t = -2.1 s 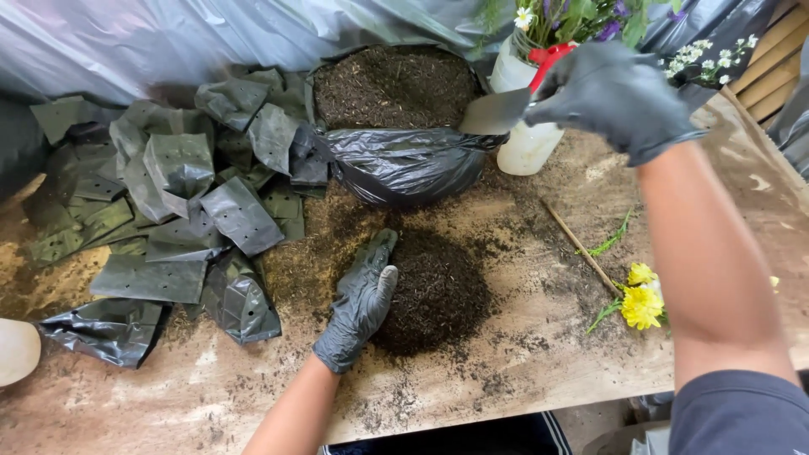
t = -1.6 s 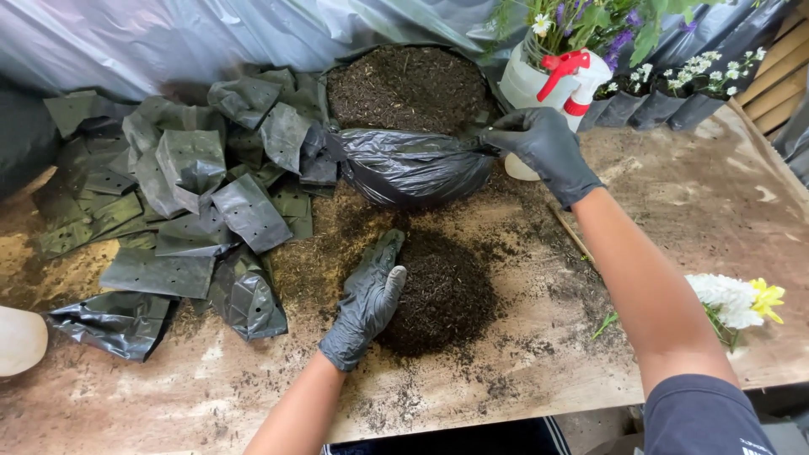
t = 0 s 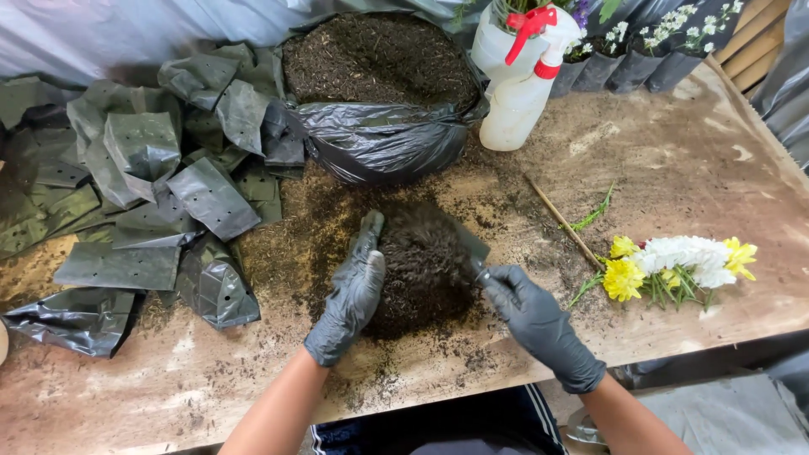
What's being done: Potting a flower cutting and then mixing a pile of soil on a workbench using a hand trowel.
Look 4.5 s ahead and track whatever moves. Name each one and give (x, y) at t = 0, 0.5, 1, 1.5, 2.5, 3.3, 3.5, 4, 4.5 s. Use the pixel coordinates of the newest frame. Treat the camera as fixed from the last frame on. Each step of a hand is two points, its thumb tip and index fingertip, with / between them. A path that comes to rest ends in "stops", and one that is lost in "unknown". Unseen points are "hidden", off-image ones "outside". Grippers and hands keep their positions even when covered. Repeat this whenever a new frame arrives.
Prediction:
metal hand trowel: (473, 252) (431, 257) (425, 276) (417, 295) (497, 228) (485, 209) (445, 218) (451, 221) (429, 279)
left hand: (380, 255)/(375, 214) (342, 236)/(344, 204) (328, 233)/(339, 204) (319, 232)/(339, 203) (356, 228)/(371, 204) (368, 225)/(351, 202) (388, 241)/(373, 207) (361, 236)/(383, 202) (318, 226)/(339, 205)
right hand: (489, 290)/(487, 281) (464, 302)/(468, 271) (459, 323)/(469, 300) (451, 341)/(452, 305) (517, 287)/(505, 274) (497, 258)/(494, 228) (465, 257)/(464, 236) (474, 264)/(468, 251) (477, 307)/(472, 332)

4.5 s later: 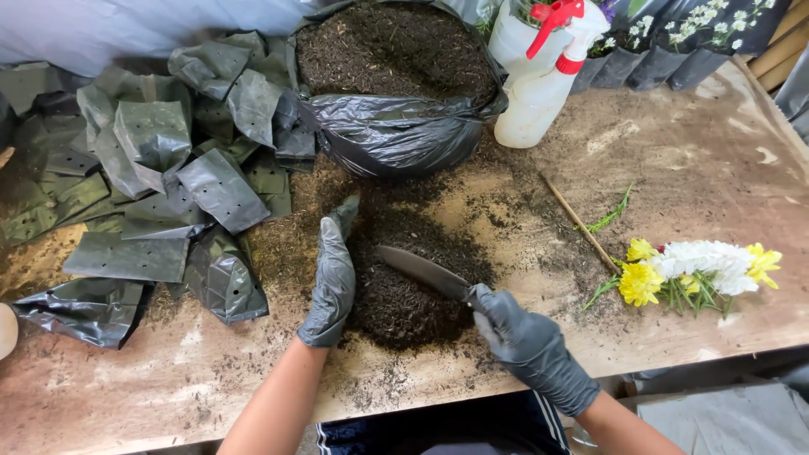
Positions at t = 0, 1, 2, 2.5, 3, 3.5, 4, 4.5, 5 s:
metal hand trowel: (440, 278) (554, 332) (472, 234) (502, 322) (431, 325) (442, 258) (439, 254) (415, 270) (400, 290)
left hand: (328, 221)/(349, 200) (386, 242)/(391, 214) (352, 212)/(371, 195) (379, 239)/(383, 211) (333, 224)/(375, 206) (346, 229)/(372, 203) (323, 225)/(351, 196) (323, 223)/(345, 193) (302, 224)/(323, 192)
right hand: (489, 308)/(483, 333) (609, 365)/(585, 342) (515, 281)/(518, 267) (557, 340)/(543, 328) (501, 319)/(449, 295) (468, 306)/(466, 281) (455, 306)/(460, 277) (433, 316)/(436, 307) (423, 332)/(425, 325)

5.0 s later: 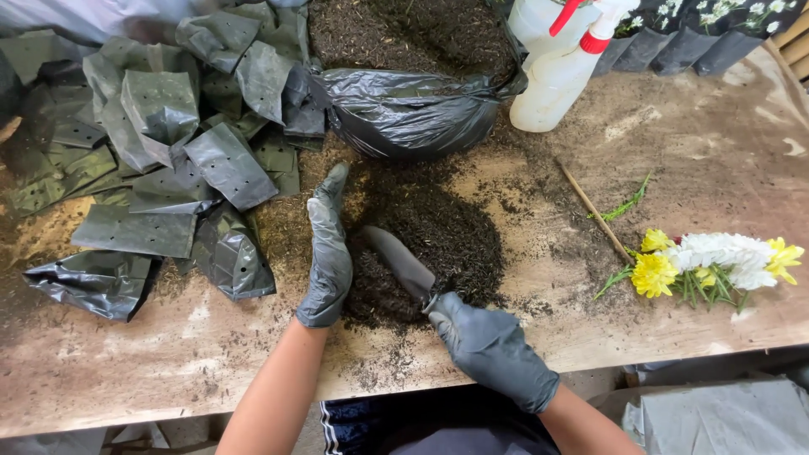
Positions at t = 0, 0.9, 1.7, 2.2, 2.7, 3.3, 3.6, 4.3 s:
metal hand trowel: (411, 274) (392, 318) (434, 264) (472, 250) (445, 271) (499, 239) (495, 222) (456, 210)
left hand: (313, 205)/(335, 172) (266, 204)/(291, 164) (328, 198)/(349, 165) (394, 239)/(397, 195) (376, 221)/(377, 186) (396, 213)/(392, 187) (390, 204)/(386, 185) (381, 199)/(367, 184)
right hand: (434, 317)/(435, 311) (431, 362)/(436, 331) (466, 312)/(453, 307) (481, 308)/(468, 299) (479, 319)/(466, 322) (511, 280)/(511, 279) (529, 267)/(530, 272) (506, 234)/(509, 220)

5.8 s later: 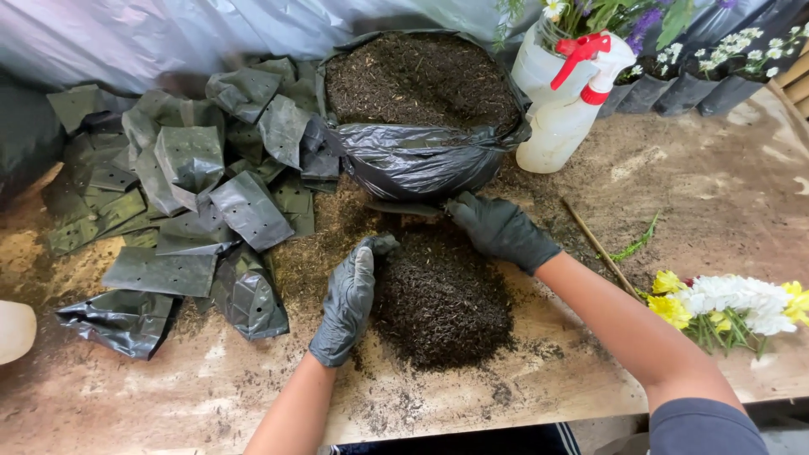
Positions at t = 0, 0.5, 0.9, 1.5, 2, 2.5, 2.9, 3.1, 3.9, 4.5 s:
metal hand trowel: (422, 210) (479, 232) (485, 267) (464, 302) (478, 279) (474, 280) (491, 278) (487, 264) (477, 269) (489, 351)
left hand: (370, 238)/(388, 230) (387, 222)/(379, 211) (409, 263)/(409, 225) (370, 254)/(378, 222) (396, 246)/(398, 224) (408, 243)/(405, 227) (406, 242)/(404, 230) (409, 251)/(407, 231) (402, 270)/(399, 228) (418, 279)/(419, 237)
right hand: (454, 224)/(446, 205) (509, 258)/(518, 243) (498, 290)/(502, 291) (501, 336)/(503, 327) (504, 316)/(511, 309) (504, 307)/(516, 294) (514, 311)/(530, 301) (522, 305)/(535, 293) (522, 318)/(525, 299) (512, 362)/(510, 367)

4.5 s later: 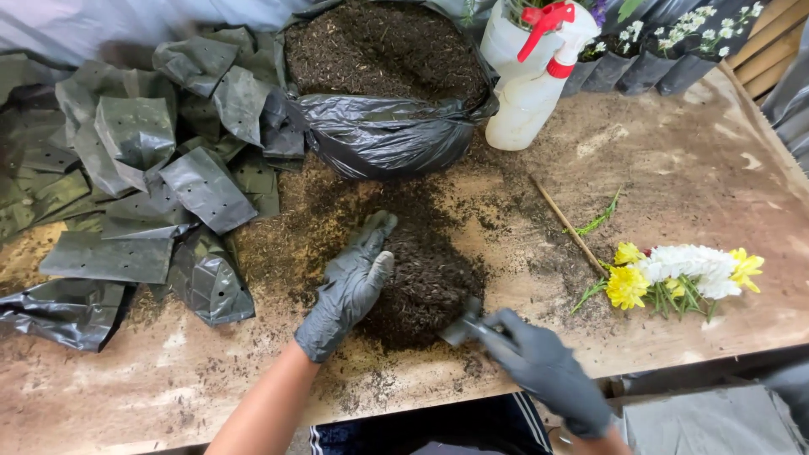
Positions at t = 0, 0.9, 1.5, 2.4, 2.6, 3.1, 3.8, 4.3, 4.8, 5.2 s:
metal hand trowel: (463, 326) (466, 224) (478, 254) (478, 220) (527, 260) (469, 280) (494, 280) (441, 348) (452, 266) (469, 259)
left hand: (390, 256)/(391, 215) (373, 227)/(373, 202) (393, 238)/(375, 209) (383, 237)/(373, 205) (384, 253)/(377, 211) (383, 253)/(375, 214) (372, 247)/(373, 210) (400, 252)/(404, 216) (313, 210)/(352, 195) (328, 227)/(364, 206)
right hand: (485, 336)/(483, 341) (494, 283)/(497, 260) (488, 302)/(492, 290) (515, 269)/(517, 253) (547, 305)/(549, 298) (474, 305)/(473, 305) (528, 330)/(525, 300) (476, 342)/(470, 330) (491, 307)/(473, 303) (484, 316)/(476, 299)

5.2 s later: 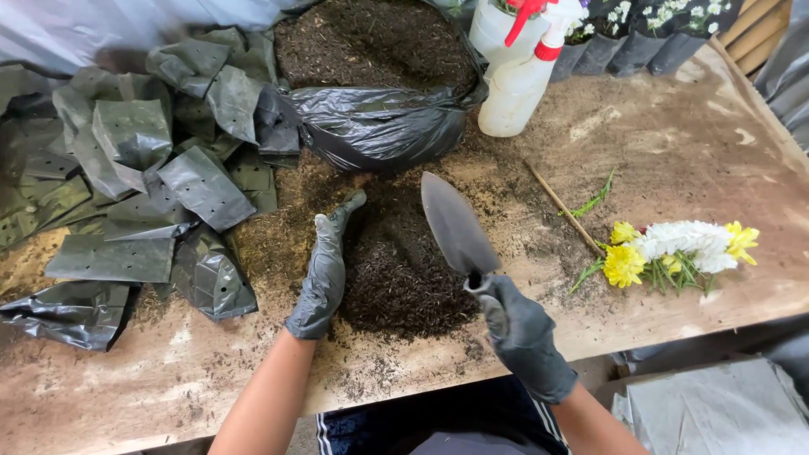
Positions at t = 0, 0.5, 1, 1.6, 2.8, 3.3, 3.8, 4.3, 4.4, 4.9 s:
metal hand trowel: (466, 245) (450, 249) (434, 257) (415, 269) (469, 235) (440, 218) (411, 184) (413, 196) (434, 200) (484, 277)
pile of dark soil: (406, 268) (405, 267) (407, 268) (410, 264) (417, 264) (419, 268) (414, 272) (414, 271) (414, 270) (424, 278)
left hand: (325, 219)/(360, 198) (332, 220)/(365, 202) (333, 222)/(366, 204) (330, 224)/(346, 197) (366, 239)/(368, 203) (373, 212)/(359, 198) (357, 208)/(342, 197) (338, 207)/(322, 189) (357, 212)/(338, 196) (389, 248)/(384, 207)
right hand: (483, 300)/(475, 285) (471, 293)/(472, 289) (453, 299)/(459, 303) (437, 312)/(434, 309) (491, 282)/(494, 271) (464, 250)/(466, 241) (446, 191)/(451, 188) (448, 231)/(447, 215) (475, 234)/(477, 211) (494, 328)/(495, 310)

